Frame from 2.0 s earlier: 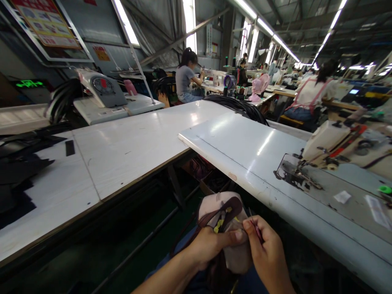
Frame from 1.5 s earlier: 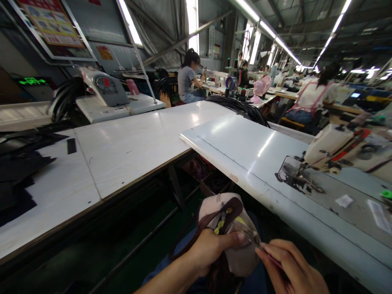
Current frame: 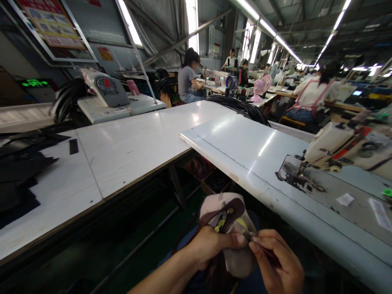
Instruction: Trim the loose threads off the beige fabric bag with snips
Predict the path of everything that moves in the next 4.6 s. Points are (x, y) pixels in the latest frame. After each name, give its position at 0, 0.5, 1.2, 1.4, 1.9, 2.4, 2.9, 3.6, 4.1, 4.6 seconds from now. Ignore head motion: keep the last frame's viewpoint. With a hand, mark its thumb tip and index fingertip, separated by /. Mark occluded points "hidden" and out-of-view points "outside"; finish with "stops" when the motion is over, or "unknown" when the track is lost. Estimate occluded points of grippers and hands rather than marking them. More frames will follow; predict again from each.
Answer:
beige fabric bag with brown straps: (227, 229) (227, 229) (231, 230) (231, 229) (229, 229) (229, 228) (229, 229) (233, 230) (225, 219) (233, 222)
pink thread snips: (259, 241) (260, 240) (273, 234) (263, 232) (262, 230) (266, 245) (263, 244) (257, 244) (259, 234) (262, 225)
left hand: (246, 242)/(244, 232) (245, 241)/(243, 228) (250, 245)/(245, 233) (252, 242)/(248, 229) (249, 238)/(246, 225) (247, 235)/(245, 229) (249, 238)/(246, 229) (252, 242)/(247, 232) (248, 224)/(241, 209) (253, 242)/(251, 229)
right hand: (257, 248)/(255, 248) (257, 245)/(256, 246) (258, 242)/(259, 234) (254, 237)/(255, 235) (253, 229)/(251, 234) (270, 254)/(264, 246) (270, 253)/(263, 245) (267, 247)/(262, 245) unknown

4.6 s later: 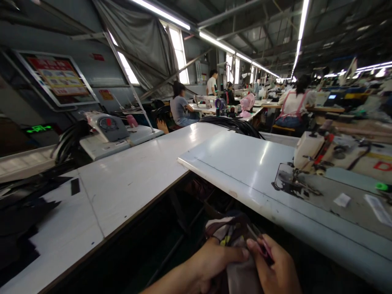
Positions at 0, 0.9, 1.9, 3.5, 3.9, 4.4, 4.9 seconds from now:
beige fabric bag with brown straps: (233, 243) (241, 249) (241, 252) stops
pink thread snips: (261, 242) (286, 254) (281, 269) (270, 246) (270, 248) (274, 262) (277, 277)
left hand: (251, 260)/(250, 248) (256, 253)/(252, 245) (253, 259)/(250, 253) (257, 259)/(255, 248) (257, 261)/(255, 248) (253, 258)/(249, 248) (254, 261)/(249, 254)
right hand: (249, 248)/(251, 258) (278, 259)/(275, 254) (277, 272)/(279, 287) (259, 246)/(257, 256) (259, 249)/(260, 262) unknown

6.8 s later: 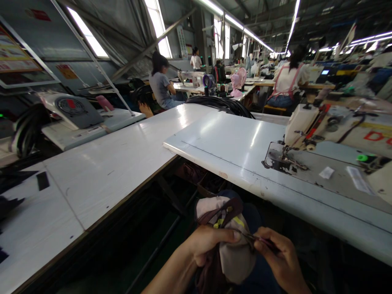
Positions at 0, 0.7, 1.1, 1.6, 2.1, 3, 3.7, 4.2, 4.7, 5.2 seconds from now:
beige fabric bag with brown straps: (225, 228) (228, 232) (229, 232) (230, 232) (230, 230) (231, 234) (229, 234) (228, 235) (234, 235) (232, 238)
pink thread snips: (258, 239) (261, 231) (262, 224) (262, 231) (264, 228) (273, 245) (267, 240) (260, 261) (269, 236) (300, 224)
left hand: (237, 237)/(238, 227) (246, 242)/(243, 236) (247, 242)/(245, 234) (252, 238)/(249, 228) (246, 231)/(243, 221) (248, 239)/(245, 228) (248, 242)/(245, 231) (261, 260)/(258, 243) (253, 238)/(249, 228) (249, 255)/(243, 234)
right hand: (255, 244)/(255, 248) (249, 236)/(258, 250) (251, 228)/(252, 236) (253, 232)/(257, 242) (258, 233)/(259, 239) (269, 251)/(278, 266) (260, 241)/(269, 255) (262, 248)/(264, 254) (258, 239)/(253, 239) (285, 221)/(287, 219)

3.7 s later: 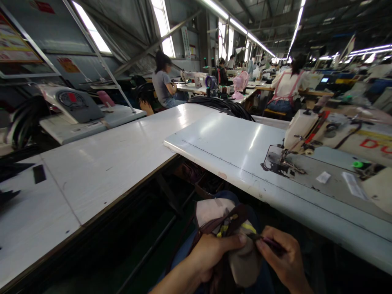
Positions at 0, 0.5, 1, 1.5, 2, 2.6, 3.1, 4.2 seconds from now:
pink thread snips: (265, 240) (257, 259) (267, 236) (296, 225) (273, 247) (271, 249) (270, 244) (264, 236)
left hand: (247, 240)/(243, 230) (258, 259)/(255, 243) (251, 237)/(247, 228) (247, 253)/(242, 233) (248, 247)/(246, 231) (249, 248)/(248, 231) (251, 249)/(248, 232) (252, 241)/(248, 225)
right hand: (257, 241)/(266, 255) (260, 246)/(262, 253) (256, 238)/(251, 239) (282, 222)/(284, 220) (274, 255)/(271, 251) (273, 254)/(270, 254) (266, 248)/(265, 252) (257, 235)/(259, 238)

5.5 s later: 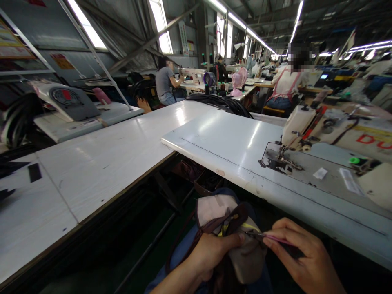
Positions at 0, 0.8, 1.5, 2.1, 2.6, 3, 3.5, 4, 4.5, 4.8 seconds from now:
pink thread snips: (268, 237) (267, 237) (263, 237) (254, 232) (256, 231) (263, 224) (263, 233) (265, 226) (272, 243) (269, 241)
left hand: (243, 236)/(240, 221) (243, 237)/(239, 221) (245, 236)/(241, 220) (244, 240)/(244, 227) (244, 238)/(242, 228) (251, 246)/(250, 232) (250, 239)/(247, 227) (250, 240)/(247, 222) (245, 239)/(241, 225) (247, 241)/(244, 227)
right hand: (268, 243)/(265, 241) (268, 241)/(264, 241) (265, 243)/(261, 241) (253, 233)/(253, 243) (255, 234)/(253, 241) (268, 225)/(263, 232) (254, 237)/(252, 238) (252, 228)/(254, 234) (271, 250)/(269, 249) (269, 248)/(267, 249)

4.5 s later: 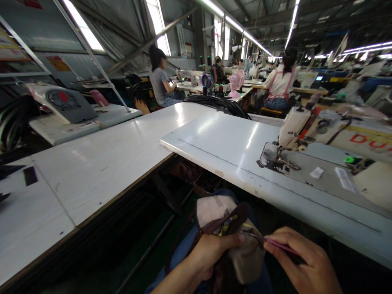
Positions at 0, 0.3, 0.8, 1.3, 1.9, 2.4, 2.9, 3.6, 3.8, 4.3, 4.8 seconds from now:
pink thread snips: (270, 242) (267, 239) (263, 235) (257, 237) (278, 215) (262, 228) (269, 234) (258, 227) (270, 235) (266, 246) (267, 246)
left hand: (244, 238)/(240, 224) (245, 240)/(242, 227) (247, 242)/(245, 229) (244, 241)/(242, 235) (250, 246)/(247, 235) (246, 240)/(245, 224) (241, 241)/(241, 229) (239, 248)/(240, 233) (239, 246)/(241, 235) (242, 248)/(241, 236) (243, 249)/(242, 239)
right hand: (269, 249)/(267, 247) (267, 246)/(265, 247) (257, 236)/(260, 247) (252, 240)/(253, 245) (277, 227)/(268, 221) (249, 229)/(250, 238) (264, 240)/(261, 238) (252, 234)/(249, 233) (263, 242)/(261, 239) (263, 252)/(263, 258) (262, 251)/(264, 260)

